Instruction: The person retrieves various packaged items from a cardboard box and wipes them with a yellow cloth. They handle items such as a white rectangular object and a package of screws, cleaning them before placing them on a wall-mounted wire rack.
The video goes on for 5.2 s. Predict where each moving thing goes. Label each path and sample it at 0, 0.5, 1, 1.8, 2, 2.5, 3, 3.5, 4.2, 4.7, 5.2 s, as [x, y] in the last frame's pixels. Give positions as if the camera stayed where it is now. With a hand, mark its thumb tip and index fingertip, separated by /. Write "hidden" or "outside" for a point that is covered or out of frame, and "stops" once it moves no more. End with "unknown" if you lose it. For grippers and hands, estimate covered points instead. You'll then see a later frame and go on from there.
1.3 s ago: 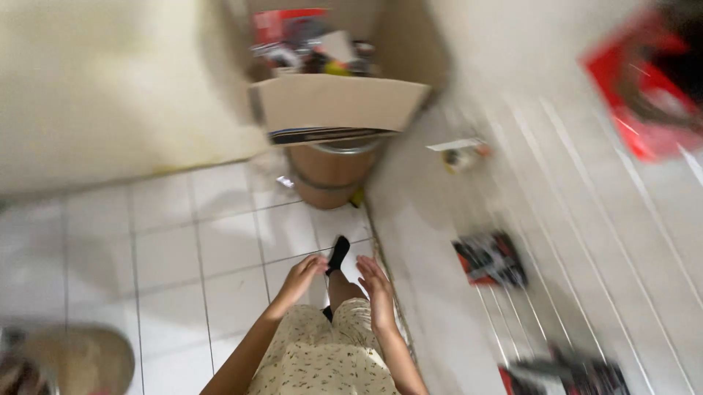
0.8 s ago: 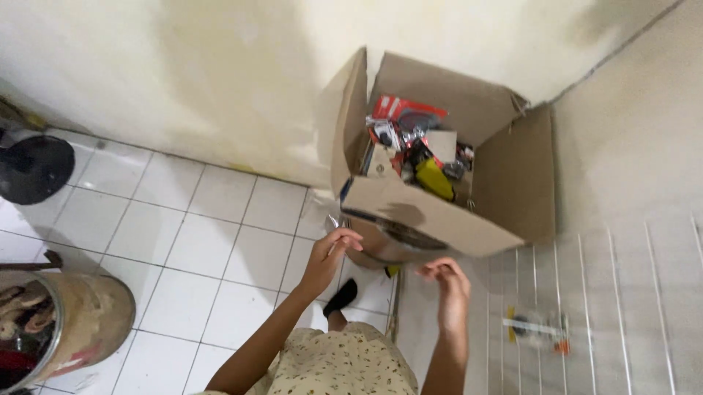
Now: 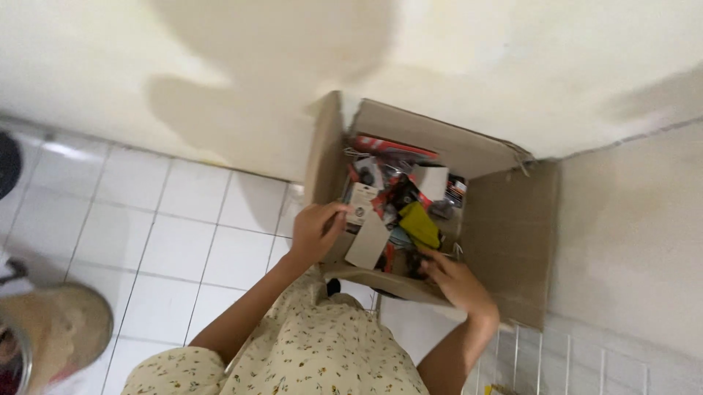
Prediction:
yellow and black cloth: [418, 224] [418, 224] [421, 234] [443, 235] [443, 224] [437, 287] [438, 249] [435, 242] [413, 263] [385, 286] [371, 291]
white-backed rectangular blister package: [368, 240] [368, 240] [368, 240] [395, 230] [408, 216] [414, 247] [390, 250] [382, 242] [368, 231] [374, 228] [398, 236]
left hand: [343, 214]/[350, 212] [328, 237]/[337, 245] [330, 239]/[341, 248] [339, 234]/[349, 233] [376, 237]/[362, 205] [398, 252]/[407, 223] [373, 247]/[395, 241] [362, 236]/[385, 236] [360, 250]/[357, 230] [357, 244]/[364, 229] [376, 244]/[390, 224]
right hand: [429, 260]/[428, 251] [419, 227]/[423, 199] [417, 219]/[412, 206] [411, 247]/[403, 235] [412, 247]/[421, 245] [433, 266]/[432, 245] [423, 245]/[433, 238] [423, 238]/[435, 223] [399, 263]/[403, 252] [383, 278]/[386, 264] [365, 289]/[370, 274]

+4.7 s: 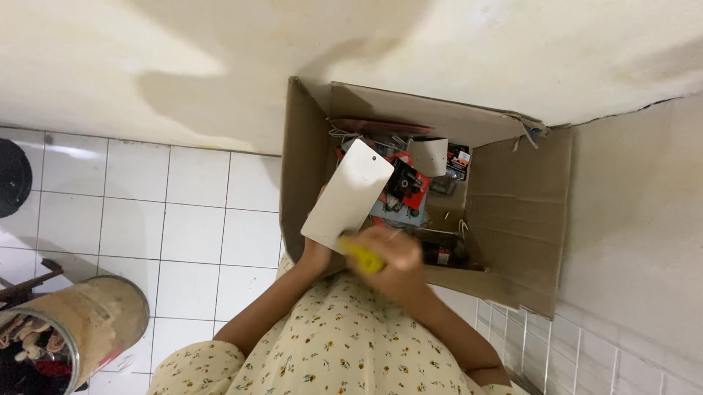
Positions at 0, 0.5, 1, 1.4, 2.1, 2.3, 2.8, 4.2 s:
yellow and black cloth: [361, 253] [345, 261] [361, 241] [362, 241] [349, 248] [355, 252] [355, 259] [361, 225]
white-backed rectangular blister package: [347, 195] [368, 201] [366, 201] [360, 201] [377, 204] [353, 192] [348, 194] [358, 214]
left hand: [331, 215]/[338, 198] [346, 212]/[361, 189] [356, 224]/[354, 191] [350, 219]/[350, 190] [360, 228]/[361, 200] [345, 216]/[356, 202] [340, 213]/[343, 189] [350, 216]/[361, 207]
right hand: [352, 246]/[352, 231] [330, 261]/[330, 244] [341, 238]/[343, 222] [350, 235]/[352, 219] [336, 251]/[335, 234] [341, 256]/[339, 241] [333, 259]/[330, 244] [346, 241]/[344, 225]

